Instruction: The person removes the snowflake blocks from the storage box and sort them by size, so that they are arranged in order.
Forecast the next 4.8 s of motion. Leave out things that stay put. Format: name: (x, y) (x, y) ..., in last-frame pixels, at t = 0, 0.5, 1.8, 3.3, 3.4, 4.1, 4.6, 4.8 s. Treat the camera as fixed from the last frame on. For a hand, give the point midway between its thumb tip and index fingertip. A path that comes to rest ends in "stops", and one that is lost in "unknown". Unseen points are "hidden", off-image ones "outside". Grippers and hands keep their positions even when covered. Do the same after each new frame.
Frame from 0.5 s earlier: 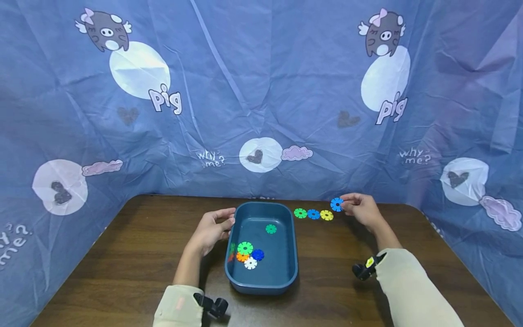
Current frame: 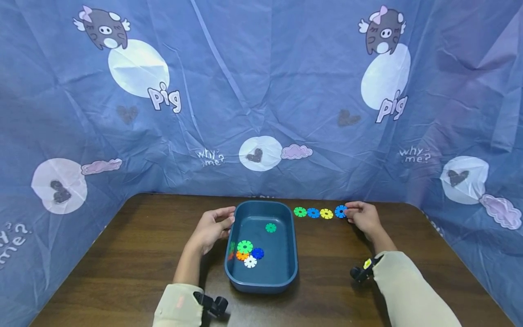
large light green snowflake block: (244, 247) (244, 247) (244, 247) (243, 243) (243, 243) (246, 241) (255, 225) (263, 217)
right hand: (338, 207) (338, 209) (277, 205) (242, 240) (243, 240) (244, 233) (254, 217) (261, 210)

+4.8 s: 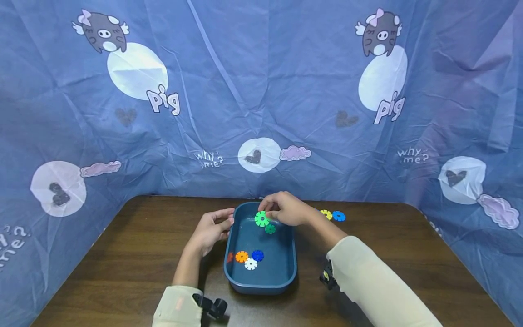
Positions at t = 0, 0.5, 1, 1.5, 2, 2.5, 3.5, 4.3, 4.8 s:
large light green snowflake block: (262, 218) (292, 200) (321, 196) (340, 205) (349, 212) (351, 215) stops
right hand: (260, 211) (290, 195) (319, 191) (338, 200) (347, 208) (350, 210) (350, 210) (307, 203) (280, 211)

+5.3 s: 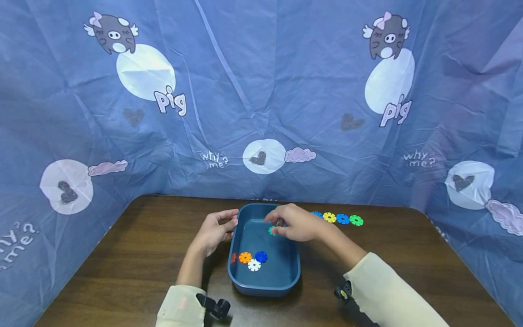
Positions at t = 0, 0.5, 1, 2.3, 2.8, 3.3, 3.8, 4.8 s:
small dark blue snowflake block: (261, 257) (261, 257) (261, 256) (267, 236) (294, 216) (325, 209) (349, 211) (370, 221)
right hand: (265, 223) (258, 240) (255, 251) (263, 228) (289, 210) (320, 205) (344, 208) (366, 216)

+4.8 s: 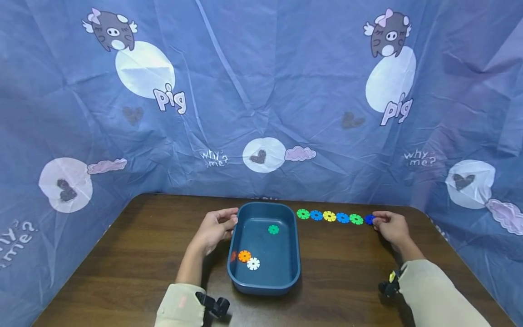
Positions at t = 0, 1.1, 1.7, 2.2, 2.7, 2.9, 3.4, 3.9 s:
right hand: (366, 215) (366, 216) (357, 212) (324, 213) (290, 221) (278, 227) (256, 247) (247, 261)

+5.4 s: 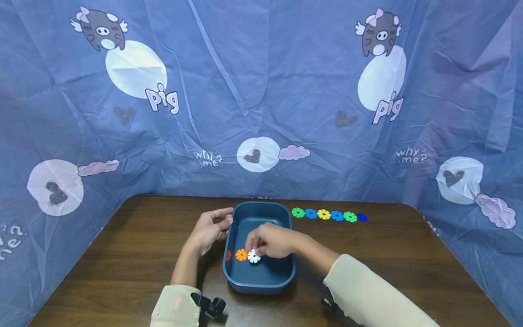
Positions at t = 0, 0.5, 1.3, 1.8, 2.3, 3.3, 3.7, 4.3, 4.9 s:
small white snowflake block: (254, 256) (272, 228) (321, 206) (351, 202) (372, 212) (373, 216) stops
right hand: (250, 248) (268, 222) (315, 202) (345, 199) (367, 209) stops

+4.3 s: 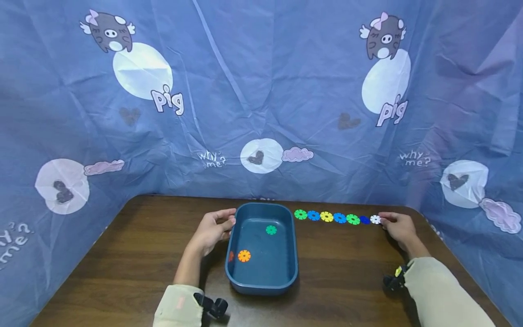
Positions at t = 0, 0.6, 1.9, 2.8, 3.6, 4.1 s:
small dark green snowflake block: (271, 230) (271, 230) (271, 230) (271, 230) (266, 234) (256, 246)
right hand: (372, 216) (373, 213) (302, 205) (257, 223) (255, 235) (252, 244)

